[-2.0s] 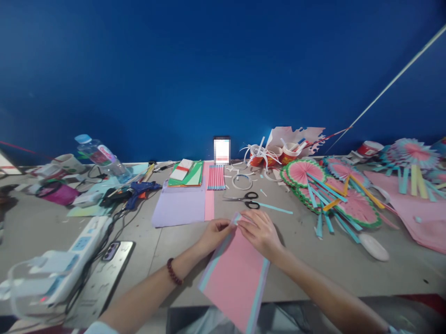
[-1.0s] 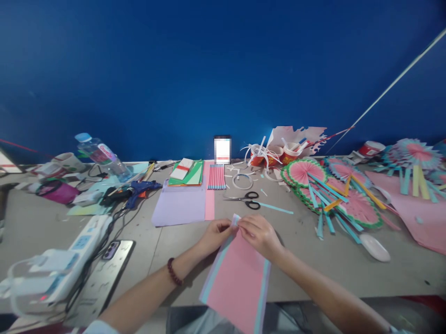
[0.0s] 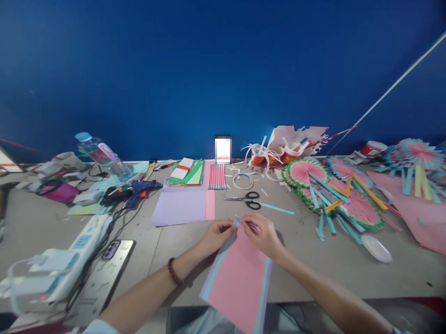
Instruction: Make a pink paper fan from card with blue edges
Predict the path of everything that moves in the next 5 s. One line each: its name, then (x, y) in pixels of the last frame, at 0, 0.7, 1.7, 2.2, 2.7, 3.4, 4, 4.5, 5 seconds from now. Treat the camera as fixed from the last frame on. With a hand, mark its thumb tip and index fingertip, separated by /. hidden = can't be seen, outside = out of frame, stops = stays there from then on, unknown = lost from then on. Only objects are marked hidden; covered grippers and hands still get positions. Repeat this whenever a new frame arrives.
pink card with blue edges: (237, 276) (238, 276) (238, 276) (236, 272) (240, 266) (235, 273) (239, 264) stops
small white tape backing piece: hidden hidden hidden (247, 215) (264, 194) stops
left hand: (240, 227)/(238, 236) (240, 227)/(238, 238) (241, 228)/(237, 239) (239, 225)/(238, 232) (234, 220)/(234, 230) (239, 224)/(233, 236) (232, 227)/(236, 220) (233, 230)/(235, 222) (238, 238)/(238, 225)
right hand: (245, 223)/(241, 225) (244, 222)/(242, 226) (246, 224)/(243, 229) (253, 212)/(251, 215) (268, 198)/(269, 199) (244, 230)/(238, 214) (261, 209)/(257, 203) (272, 207)/(269, 209) (275, 211)/(268, 211)

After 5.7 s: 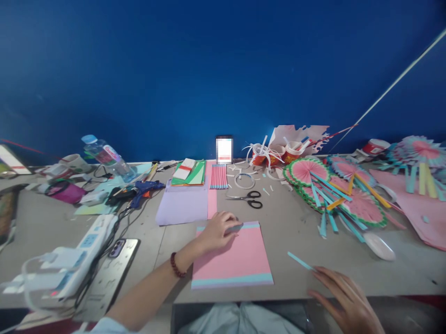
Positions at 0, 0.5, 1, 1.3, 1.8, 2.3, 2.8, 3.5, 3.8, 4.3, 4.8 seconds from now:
light blue paper strip: (302, 262) (282, 254) (245, 240) (252, 234) (249, 226) stops
left hand: (239, 234)/(244, 225) (240, 232)/(244, 225) (241, 232)/(240, 245) (244, 234)/(240, 241) (241, 233)/(240, 237) (243, 247)/(244, 243) (243, 248)/(243, 240) (244, 249)/(247, 235) (244, 248)/(246, 235) (243, 249)/(241, 249) (242, 249)/(244, 243)

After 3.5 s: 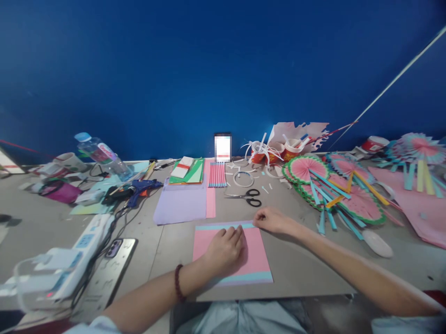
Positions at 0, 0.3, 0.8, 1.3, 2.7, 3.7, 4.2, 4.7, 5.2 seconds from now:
left hand: (242, 248)/(246, 234) (242, 247)/(245, 234) (241, 247)/(239, 248) (240, 248)/(242, 242) (241, 247)/(243, 239) (242, 248)/(243, 237) (241, 248)/(247, 230) stops

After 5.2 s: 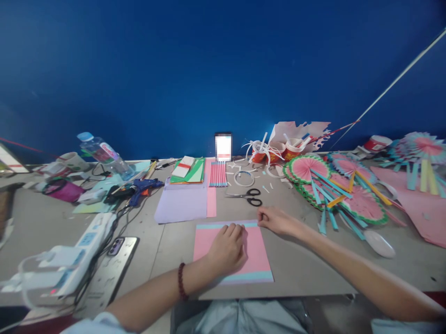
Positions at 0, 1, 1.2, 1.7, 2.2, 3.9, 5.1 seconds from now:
pink card with blue edges: (231, 250) (231, 250) (231, 250) (234, 251) (240, 254) (229, 271) (236, 273)
light blue paper strip: (251, 224) (251, 223) (251, 224) (253, 222) (251, 218) (234, 231) (241, 234)
left hand: (241, 248)/(246, 233) (243, 247)/(249, 229) (244, 246)/(249, 229) (242, 235)/(244, 217) (237, 225)/(239, 213) (231, 210)/(218, 221) (234, 215)/(234, 212)
right hand: (260, 223)/(260, 223) (257, 223)/(259, 222) (258, 224)/(259, 223) (260, 220)/(263, 225) (261, 214)/(262, 217) (241, 239)/(238, 244) (248, 236)/(245, 237)

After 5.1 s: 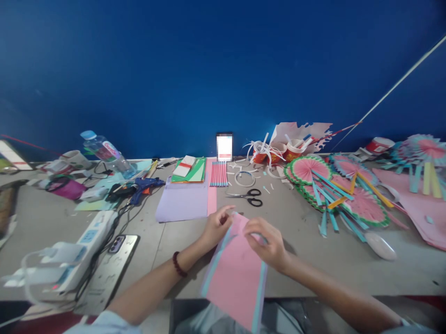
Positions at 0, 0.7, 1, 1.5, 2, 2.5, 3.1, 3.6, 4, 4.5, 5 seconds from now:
pink card with blue edges: (236, 272) (242, 267) (242, 267) (242, 267) (242, 267) (247, 242) (244, 236) stops
light blue paper strip: (241, 233) (251, 206) (246, 207) (242, 206) (246, 217) (250, 193) (253, 204) (250, 209) stops
left hand: (234, 214)/(234, 212) (247, 229)/(247, 233) (248, 228)/(246, 233) (240, 219)/(237, 222) (243, 223)/(244, 220) (265, 263)/(261, 235) (258, 251)/(260, 229) (259, 250)/(258, 230) (258, 250)/(257, 229) (257, 249)/(254, 228) (257, 250)/(253, 225)
right hand: (248, 235)/(244, 236) (248, 212)/(244, 216) (245, 217)/(240, 219) (258, 208)/(260, 199) (249, 218)/(248, 221) (252, 194)/(253, 199) (257, 204)/(257, 207) (252, 209)/(258, 211) stops

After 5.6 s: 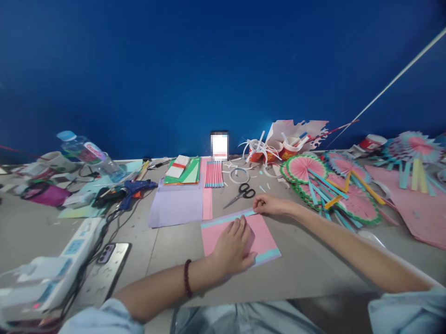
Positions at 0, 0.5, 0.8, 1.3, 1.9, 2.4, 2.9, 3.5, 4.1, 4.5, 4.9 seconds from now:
pink card with blue edges: (239, 241) (239, 241) (239, 241) (239, 241) (239, 241) (239, 241) (240, 244) (236, 247) (238, 248) (246, 257) (244, 251)
light blue paper strip: (249, 212) (251, 212) (251, 212) (254, 212) (255, 211) (261, 211) (256, 211) (256, 216) (260, 213) (251, 202) (243, 193)
left hand: (256, 255)/(250, 229) (255, 255)/(250, 229) (255, 255)/(250, 229) (257, 244)/(251, 218) (256, 243)/(252, 224) (253, 240)/(249, 221) (251, 238)/(253, 218) (248, 230)/(248, 218) (252, 229)/(249, 207) (249, 223)/(232, 228) (243, 214)/(240, 219)
right hand: (253, 212)/(255, 210) (256, 211)/(258, 210) (257, 210)/(258, 211) (260, 208)/(261, 209) (258, 222)/(252, 213) (267, 221)/(261, 212) (265, 217)/(259, 210) (264, 215)/(261, 214) (262, 215)/(259, 214) (254, 201)/(248, 198) (252, 192)/(243, 191)

